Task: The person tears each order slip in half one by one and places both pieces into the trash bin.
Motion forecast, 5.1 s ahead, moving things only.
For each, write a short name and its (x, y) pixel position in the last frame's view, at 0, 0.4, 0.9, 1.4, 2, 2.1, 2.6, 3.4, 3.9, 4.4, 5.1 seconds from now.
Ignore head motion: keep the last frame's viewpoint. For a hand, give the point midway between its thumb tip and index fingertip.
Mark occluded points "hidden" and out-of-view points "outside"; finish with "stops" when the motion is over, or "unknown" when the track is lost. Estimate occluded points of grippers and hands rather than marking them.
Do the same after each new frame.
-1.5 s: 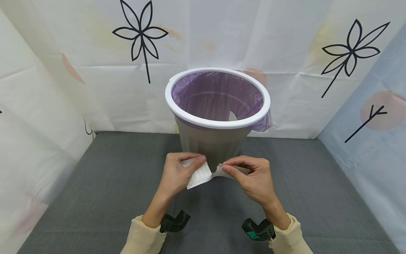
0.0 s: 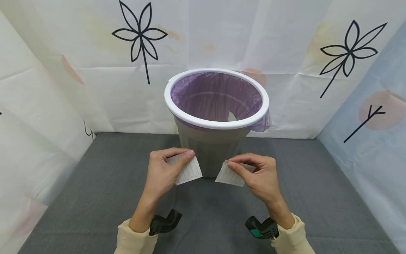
white order slip half: (187, 169) (187, 169) (187, 168) (187, 167) (183, 156) (181, 145) (171, 90) (196, 51) (198, 57) (201, 66) hidden
white order slip half: (233, 174) (234, 174) (233, 174) (233, 175) (245, 167) (251, 159) (275, 106) (245, 59) (235, 65) (235, 69) hidden
left hand: (192, 155) (193, 155) (194, 156) (193, 156) (189, 142) (186, 130) (177, 65) (198, 27) (201, 40) (207, 51) (213, 54)
right hand: (228, 165) (229, 165) (228, 166) (228, 166) (241, 155) (248, 146) (272, 83) (241, 38) (232, 48) (229, 54) (231, 59)

